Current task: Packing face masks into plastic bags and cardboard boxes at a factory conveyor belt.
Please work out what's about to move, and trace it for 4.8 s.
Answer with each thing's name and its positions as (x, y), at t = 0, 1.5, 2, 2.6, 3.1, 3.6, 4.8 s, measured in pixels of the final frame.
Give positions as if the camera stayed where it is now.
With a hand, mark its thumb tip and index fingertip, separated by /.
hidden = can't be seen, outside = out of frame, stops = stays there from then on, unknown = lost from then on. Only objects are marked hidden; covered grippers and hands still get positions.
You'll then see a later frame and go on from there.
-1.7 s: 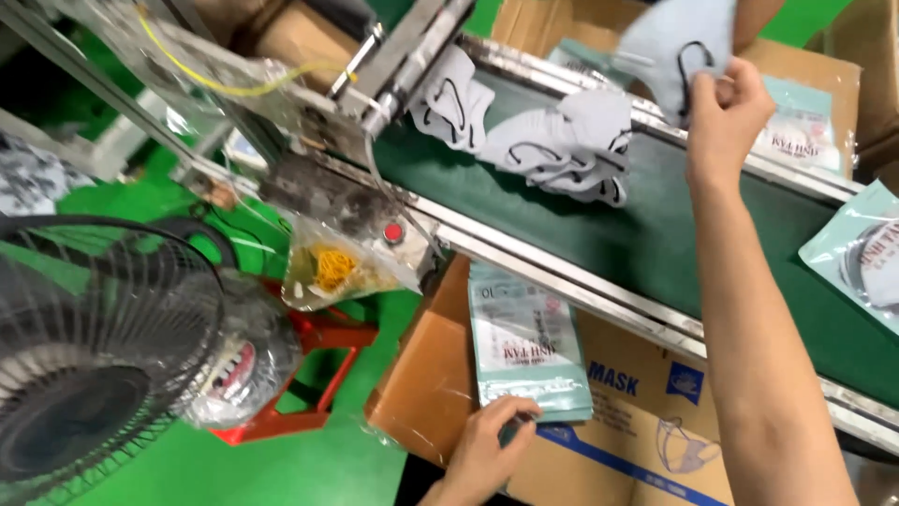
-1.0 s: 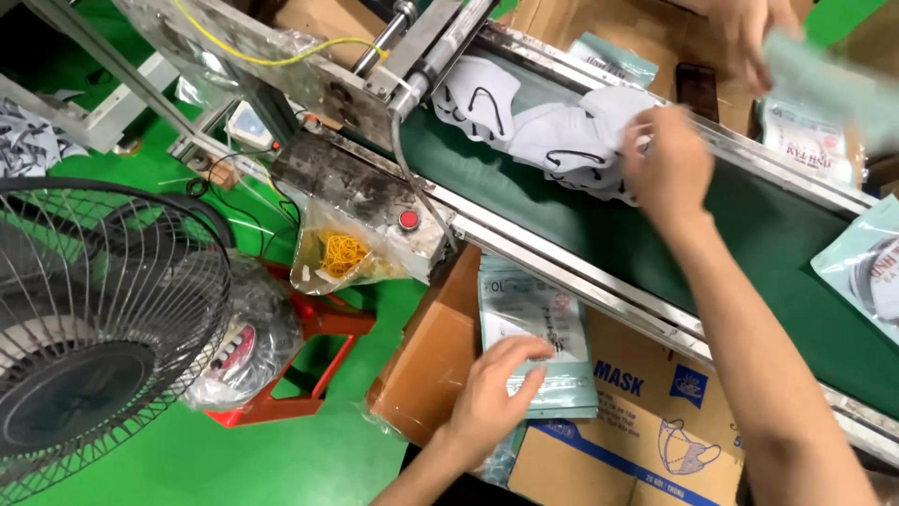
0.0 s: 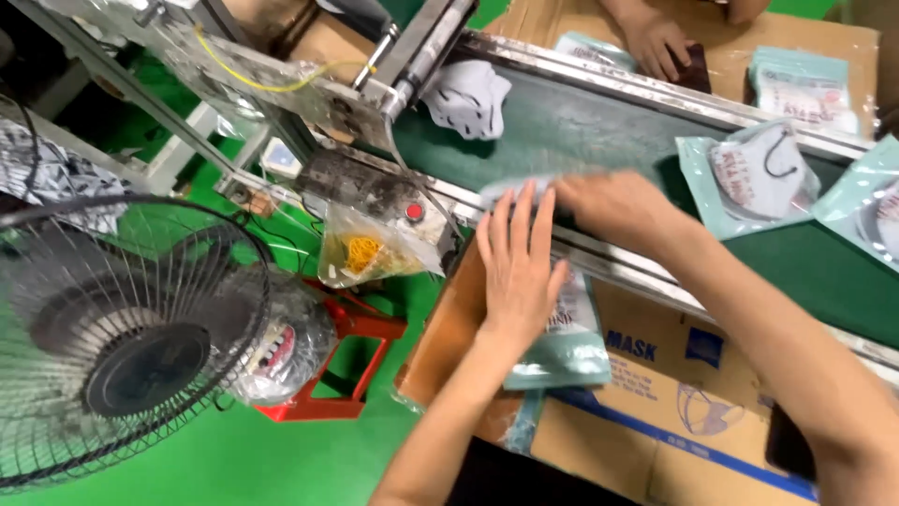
stack of grey face masks: (520, 193) (664, 406) (654, 355) (607, 363) (592, 354) (592, 355) (620, 459)
teal plastic mask bag: (559, 323) (559, 323) (546, 296) (628, 369) (594, 327) (645, 386) (707, 484)
left hand: (563, 256)/(550, 193) (638, 427)/(642, 359) (542, 330)/(546, 322) (621, 390)/(618, 385) (597, 370)/(586, 340) (645, 482)/(654, 466) (656, 447)/(656, 442)
right hand: (581, 207)/(566, 187) (671, 426)/(675, 404) (675, 371)/(682, 358) (620, 379)/(640, 374) (639, 381)/(641, 365) (662, 415)/(664, 394) (664, 444)/(664, 440)

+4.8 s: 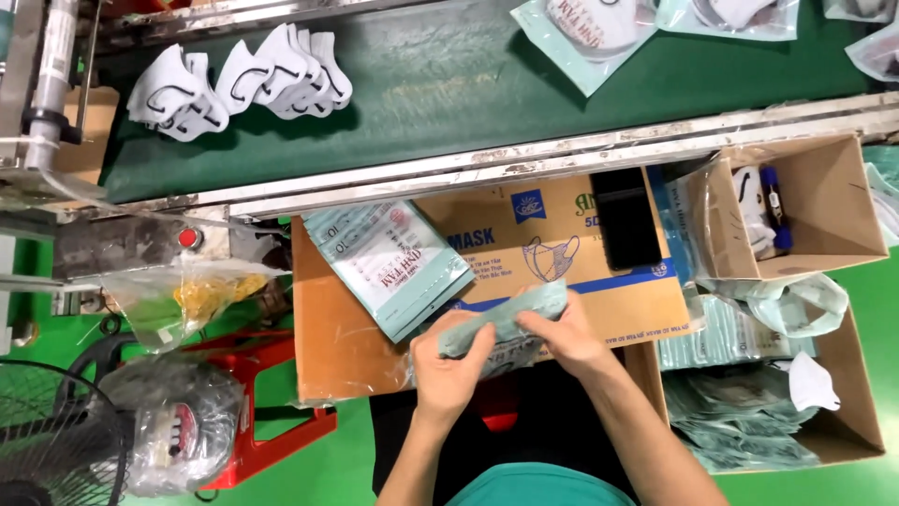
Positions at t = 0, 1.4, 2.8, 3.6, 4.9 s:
stack of grey face masks: (177, 94) (177, 94) (206, 99) (519, 295) (450, 296)
teal plastic mask bag: (393, 264) (377, 283) (385, 269) (385, 269) (395, 273)
stack of teal plastic bags: (388, 264) (367, 278) (385, 277) stops
left hand: (487, 325)/(487, 320) (380, 326)/(343, 309) (410, 323)/(367, 285) (525, 318)/(486, 261) (412, 302)/(417, 283)
right hand: (525, 312)/(525, 309) (435, 304)/(431, 261) (298, 126)/(209, 104) (533, 318)/(550, 237) (466, 275)/(463, 255)

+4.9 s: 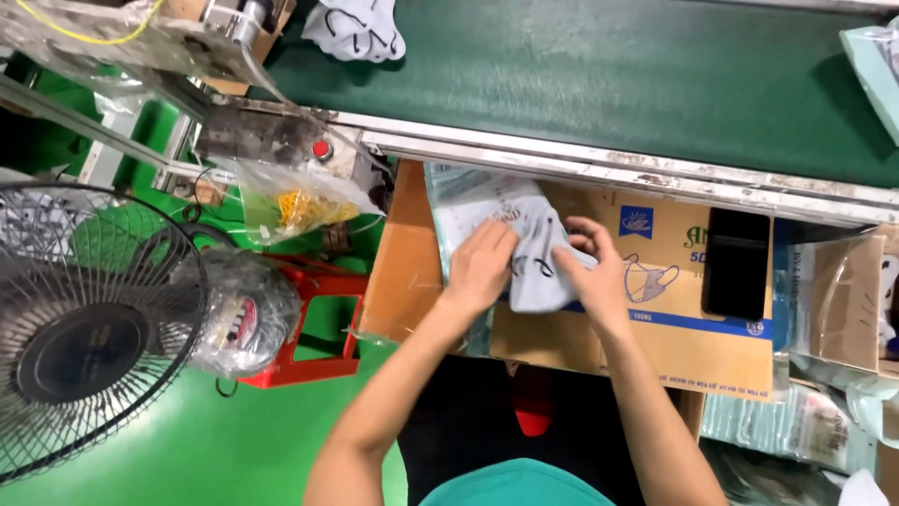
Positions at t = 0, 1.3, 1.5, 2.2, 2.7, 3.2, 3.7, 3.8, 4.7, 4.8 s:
stack of grey face masks: (542, 261) (552, 269) (566, 303) (604, 342) (600, 340) hidden hidden hidden hidden hidden
stack of grey face masks: (354, 28) (354, 28) (354, 28) (354, 28) (354, 28) (354, 28) (461, 20) (463, 71) (627, 289) (626, 295)
teal plastic mask bag: (492, 225) (567, 271) (579, 303) (605, 325) (604, 327) hidden hidden hidden hidden hidden
left hand: (500, 256)/(513, 240) (596, 351)/(601, 325) (582, 301)/(587, 272) (567, 299)/(568, 291) (585, 309)/(585, 298) (567, 294)/(556, 245) (503, 256)/(495, 226) (487, 228)/(454, 180) (613, 323)/(591, 238) (602, 306)/(588, 239)
right hand: (557, 252)/(560, 232) (621, 291)/(626, 272) (605, 319)/(610, 305) (668, 298)/(668, 289) (624, 316)/(625, 306) (887, 219)/(881, 187) (482, 59)/(453, 40) (491, 95)/(474, 84) (607, 316)/(664, 252) (628, 302)/(651, 265)

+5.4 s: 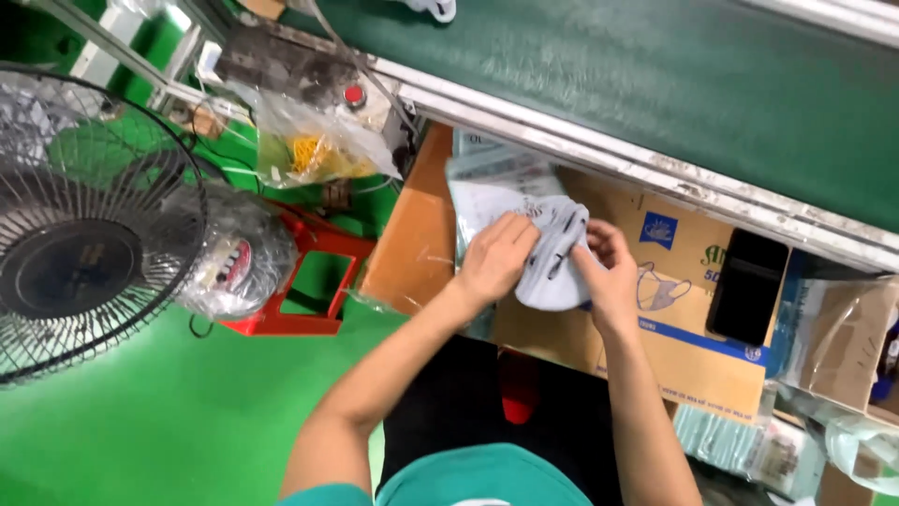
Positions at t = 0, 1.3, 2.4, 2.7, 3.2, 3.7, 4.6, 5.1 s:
stack of grey face masks: (553, 257) (582, 246) (618, 338) (615, 318) (624, 339) (547, 282) hidden hidden
teal plastic mask bag: (503, 214) (588, 243) (633, 327) (628, 314) (635, 339) (544, 263) hidden hidden
left hand: (525, 247)/(534, 236) (612, 353)/(611, 339) (600, 299)/(602, 289) (600, 300)/(601, 286) (617, 334)/(620, 328) (521, 260)/(527, 257) (612, 354)/(622, 343) (580, 330)/(586, 317)
right hand: (576, 248)/(582, 227) (627, 295)/(622, 284) (674, 318)/(677, 303) (652, 324)/(652, 316) (622, 344)/(625, 333) (673, 345)/(669, 338) (637, 283)/(630, 270) (587, 303)/(580, 297)

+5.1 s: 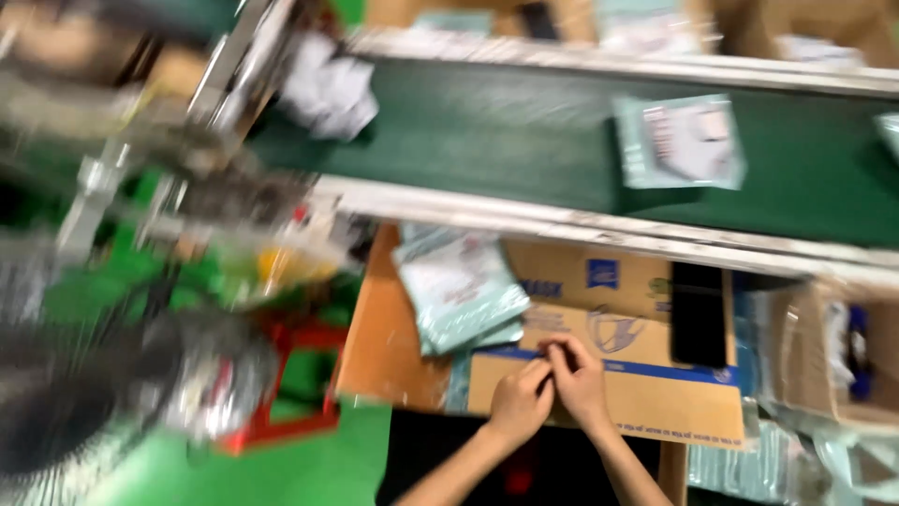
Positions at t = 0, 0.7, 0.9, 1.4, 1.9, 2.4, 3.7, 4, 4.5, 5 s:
stack of grey face masks: (330, 90) (330, 90) (330, 90) (330, 90) (330, 90) (424, 95) (606, 327) (513, 316) (534, 312) (523, 316)
teal plastic mask bag: (459, 287) (463, 276) (469, 276) (463, 269) (436, 268) (436, 268) (463, 275) (457, 266) (500, 283) (490, 281)
stack of teal plastic bags: (458, 290) (464, 274) (468, 272) (467, 266) (452, 270) stops
left hand: (549, 376)/(552, 362) (443, 295)/(400, 270) (439, 266)/(404, 248) (444, 258)/(404, 242) (416, 296)/(379, 273) (443, 294)/(414, 253) (510, 327)/(508, 305) (472, 306)/(478, 296) (518, 331)/(518, 324) (512, 325)/(504, 306)
right hand: (552, 347)/(545, 343) (549, 311)/(562, 276) (512, 329)/(534, 285) (509, 255)/(519, 238) (480, 235)/(471, 212) (443, 127)/(427, 117) (620, 326)/(617, 308) (536, 307)/(534, 293) (543, 319)/(556, 305) (560, 333)/(558, 316)

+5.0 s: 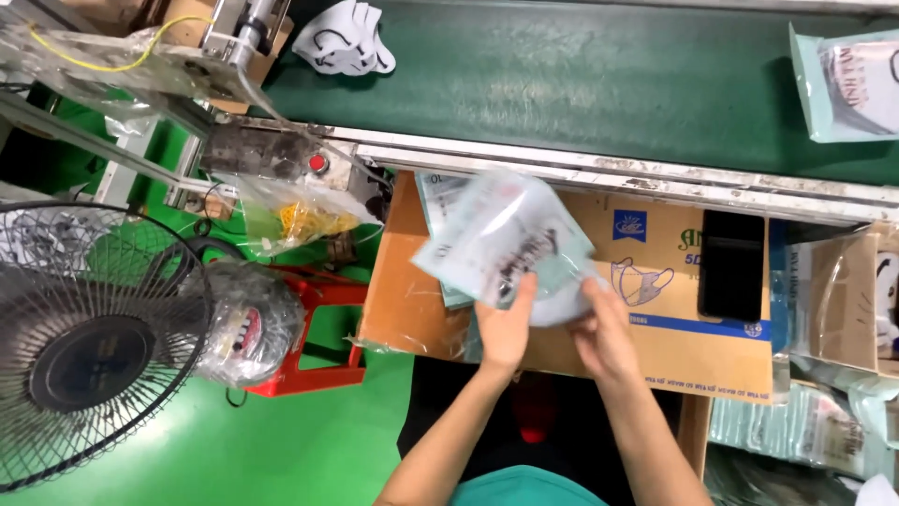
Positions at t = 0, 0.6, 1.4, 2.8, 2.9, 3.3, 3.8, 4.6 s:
stack of grey face masks: (541, 274) (558, 300) (586, 342) hidden hidden hidden hidden hidden
stack of grey face masks: (344, 41) (344, 41) (344, 41) (344, 41) (344, 41) (432, 101) (612, 282) (617, 291)
teal plastic mask bag: (506, 240) (563, 301) (590, 326) hidden hidden hidden hidden hidden
left hand: (530, 281)/(521, 263) (555, 315)/(556, 275) (552, 305)/(554, 293) (515, 277)/(515, 259) (508, 277)/(507, 257) (460, 233)/(427, 191) (597, 322)/(571, 244) (592, 318)/(583, 261)
right hand: (580, 288)/(577, 272) (595, 323)/(603, 301) (638, 301)/(636, 287) (568, 135)/(562, 78) (496, 110)/(449, 52) (463, 118)/(447, 112) (610, 310)/(646, 238) (621, 312)/(641, 270)

